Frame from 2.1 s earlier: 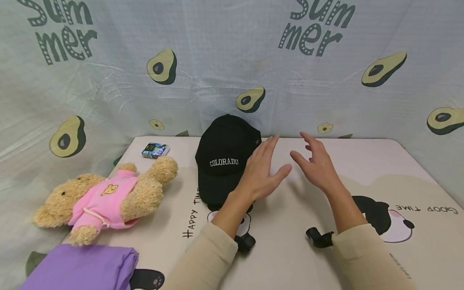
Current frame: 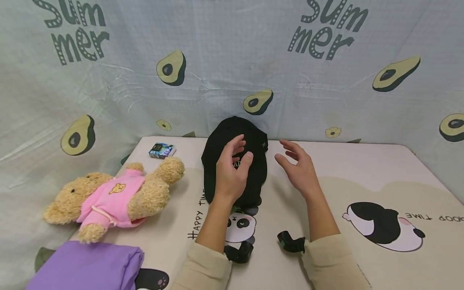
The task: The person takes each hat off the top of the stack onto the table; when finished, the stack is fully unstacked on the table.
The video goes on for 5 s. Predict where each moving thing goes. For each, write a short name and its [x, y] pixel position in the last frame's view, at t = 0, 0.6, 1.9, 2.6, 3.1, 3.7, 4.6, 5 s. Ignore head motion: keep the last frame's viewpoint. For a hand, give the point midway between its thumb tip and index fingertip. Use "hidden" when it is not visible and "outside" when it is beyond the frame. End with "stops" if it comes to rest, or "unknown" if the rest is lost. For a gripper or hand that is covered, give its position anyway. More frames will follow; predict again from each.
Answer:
black COLORADO baseball cap: [233, 155] [233, 155] [234, 155] [236, 155] [236, 155] [239, 154] [247, 152] [249, 151]
left hand: [243, 145] [218, 145] [208, 155] [210, 154] [212, 151] [214, 149] [222, 146] [225, 145]
right hand: [275, 148] [267, 148] [254, 154] [254, 153] [256, 152] [259, 149] [269, 143] [271, 142]

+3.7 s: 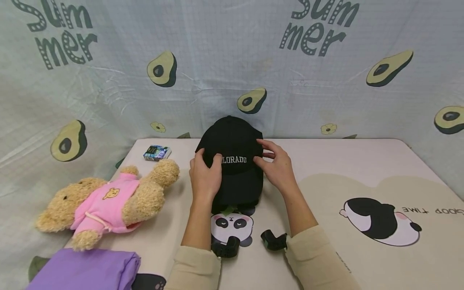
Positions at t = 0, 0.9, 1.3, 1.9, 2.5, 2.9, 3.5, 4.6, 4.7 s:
black COLORADO baseball cap: [233, 155] [240, 153] [242, 152] [246, 151] [254, 149] [258, 149] [263, 148] [273, 148] [274, 148]
left hand: [208, 150] [216, 147] [218, 146] unknown
right hand: [253, 149] [263, 142] [265, 141] [270, 140] [277, 139] [280, 138] [285, 136] [295, 135] [296, 135]

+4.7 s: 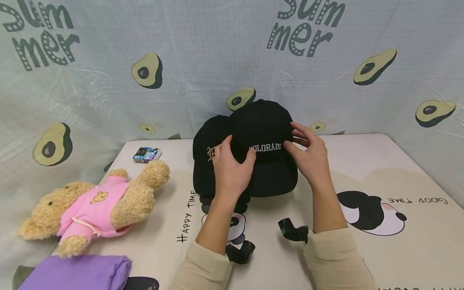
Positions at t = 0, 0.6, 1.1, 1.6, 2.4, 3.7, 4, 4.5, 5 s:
black COLORADO baseball cap: [263, 146] [273, 146] [279, 148] [285, 148] [294, 150] [312, 155] [316, 156] [320, 158] [326, 160]
left hand: [239, 142] [249, 144] [256, 144] [262, 145] [271, 148] [289, 153] [292, 153] [297, 156] [303, 156]
right hand: [285, 133] [295, 133] [301, 134] [306, 134] [317, 137] [334, 142] [337, 143] [341, 145] [346, 147]

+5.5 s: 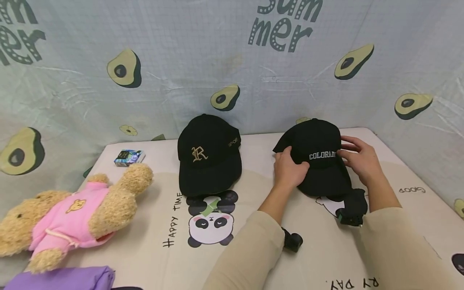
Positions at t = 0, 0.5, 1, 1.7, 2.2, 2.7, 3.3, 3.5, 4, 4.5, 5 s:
black COLORADO baseball cap: [318, 155] [320, 156] [322, 156] [325, 155] [327, 155] stops
left hand: [294, 154] [296, 154] [300, 155] [303, 155] [305, 154] [307, 155] [310, 156] [312, 159] [314, 162] [309, 164] [303, 164]
right hand: [337, 142] [339, 143] [343, 144] [346, 143] [349, 143] [350, 142] [347, 141] [344, 140] [332, 142] stops

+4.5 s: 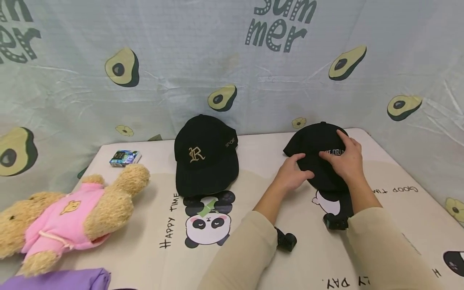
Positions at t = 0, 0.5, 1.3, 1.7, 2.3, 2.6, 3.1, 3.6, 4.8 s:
black COLORADO baseball cap: [325, 154] [326, 153] [329, 152] [331, 150] [334, 150] [337, 149] [341, 148] [344, 148] [348, 145]
left hand: [305, 163] [299, 163] [293, 165] [290, 164] [282, 163] [279, 162] [269, 161] [259, 162] [233, 162]
right hand: [327, 141] [329, 139] [334, 138] [337, 137] [342, 136] [345, 135] [349, 134] [353, 135] [360, 133]

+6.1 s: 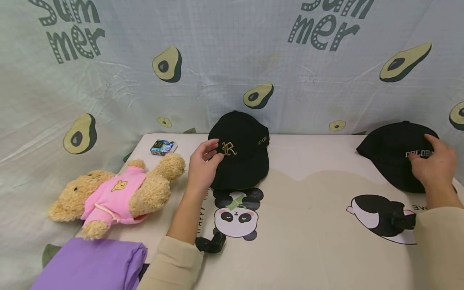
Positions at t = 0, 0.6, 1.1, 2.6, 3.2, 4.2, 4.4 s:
left hand: [217, 147] [212, 150] [211, 153] [207, 161] [207, 161] [211, 164] [211, 164]
right hand: [423, 144] [426, 145] [427, 144] [400, 137] [383, 131] [354, 135] [350, 137]

